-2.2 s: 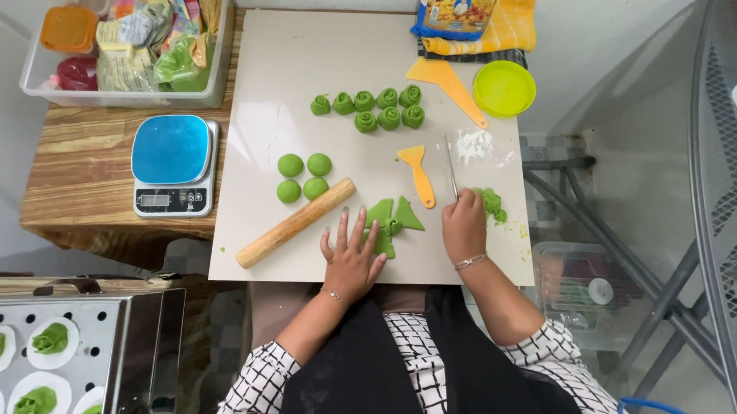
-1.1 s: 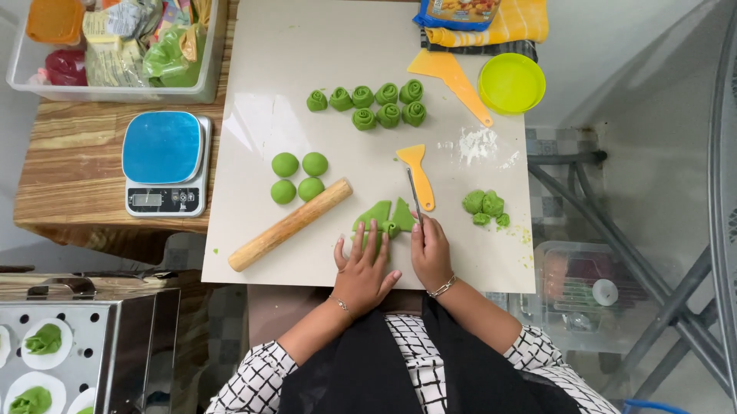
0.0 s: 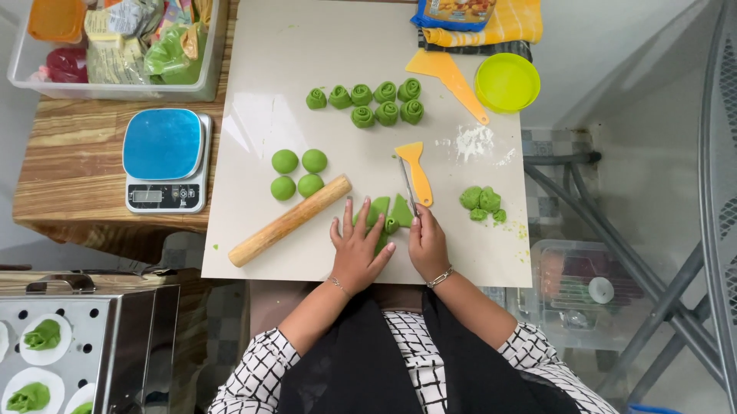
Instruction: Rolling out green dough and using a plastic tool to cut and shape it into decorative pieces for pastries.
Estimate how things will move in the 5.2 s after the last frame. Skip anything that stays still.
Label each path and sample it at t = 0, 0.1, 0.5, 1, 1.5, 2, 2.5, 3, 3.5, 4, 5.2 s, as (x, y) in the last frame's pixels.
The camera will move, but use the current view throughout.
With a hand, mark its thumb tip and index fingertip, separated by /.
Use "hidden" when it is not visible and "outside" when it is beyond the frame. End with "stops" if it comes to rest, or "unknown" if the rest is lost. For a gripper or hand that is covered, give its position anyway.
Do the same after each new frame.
thin metal rod: (409, 190) (407, 189) (401, 192) (413, 187) (401, 189) (400, 218) stops
left hand: (395, 245)/(383, 219) (395, 245)/(381, 219) (392, 246)/(384, 223) (393, 245)/(386, 220) (391, 244)/(384, 221) (383, 233)/(379, 210) (395, 229)/(394, 206) (394, 227)/(395, 206) (393, 226)/(396, 206) (395, 228)/(395, 205) (386, 222)/(387, 199)
right hand: (417, 220)/(415, 204) (416, 219)/(413, 205) (413, 220)/(409, 208) (422, 217)/(421, 205) (429, 214)/(417, 200) (425, 238)/(419, 233) (423, 238)/(415, 235) (430, 243)/(414, 233) (431, 241)/(416, 230) (429, 240)/(417, 233) (432, 246)/(422, 237)

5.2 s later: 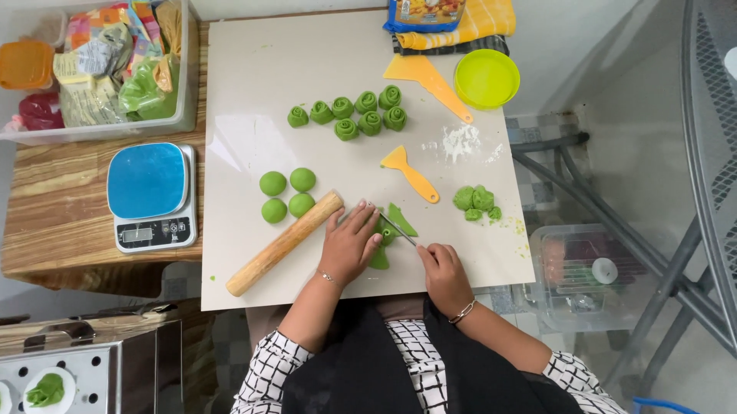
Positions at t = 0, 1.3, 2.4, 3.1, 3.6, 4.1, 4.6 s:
thin metal rod: (398, 229) (402, 227) (406, 225) (409, 224) (409, 223) stops
left hand: (380, 236)/(379, 213) (391, 238)/(387, 209) (393, 228)/(391, 204) (395, 232)/(394, 203) (393, 228)/(392, 200) (395, 224)/(395, 197) (395, 219)/(398, 195)
right hand: (430, 255)/(419, 247) (434, 256)/(419, 245) (441, 255)/(425, 240) (443, 256)/(427, 241) (446, 251)/(429, 241) stops

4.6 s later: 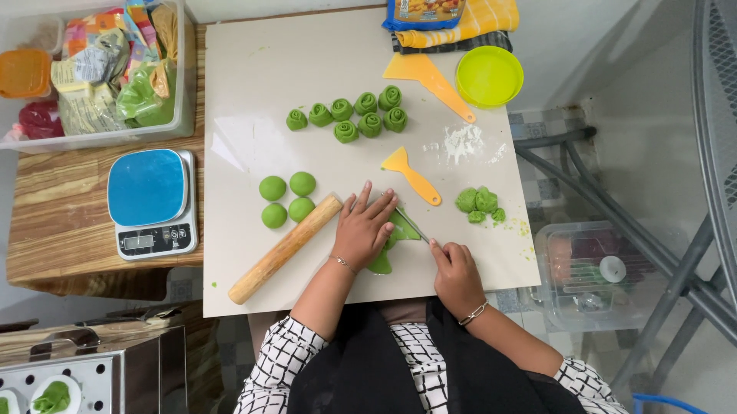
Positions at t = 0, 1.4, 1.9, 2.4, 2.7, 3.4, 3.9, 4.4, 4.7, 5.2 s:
thin metal rod: (412, 224) (407, 227) (412, 226) (413, 225) (413, 223) (411, 219) (416, 218) (373, 220) (375, 234) (372, 235)
left hand: (394, 224)/(397, 199) (391, 239)/(391, 208) (396, 228)/(396, 202) (395, 221)/(399, 199) (394, 224)/(397, 201) (388, 224)/(397, 201) (379, 222)/(386, 195) (341, 234)/(343, 232) (342, 259)/(350, 255) (346, 262)/(354, 257)
right hand: (447, 258)/(432, 242) (439, 262)/(426, 246) (447, 258)/(432, 243) (448, 257)/(434, 240) (448, 254)/(433, 239) (454, 254)/(437, 241) (456, 239)/(442, 233) (420, 195)/(404, 204) (406, 205)/(393, 214) (400, 215)/(392, 220)

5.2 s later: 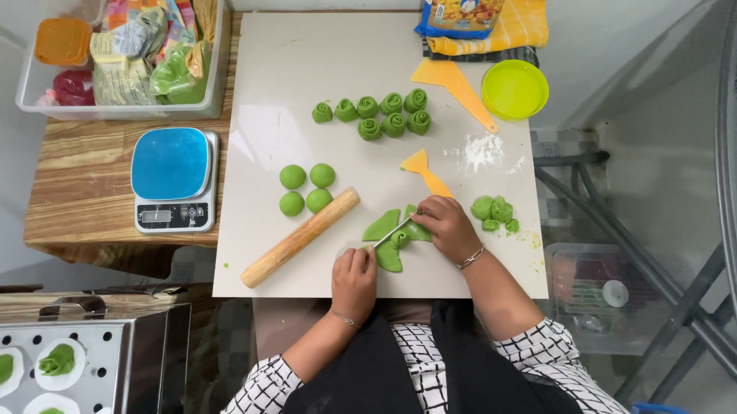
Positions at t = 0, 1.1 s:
left hand: (364, 256)/(373, 252) (396, 265)/(392, 244)

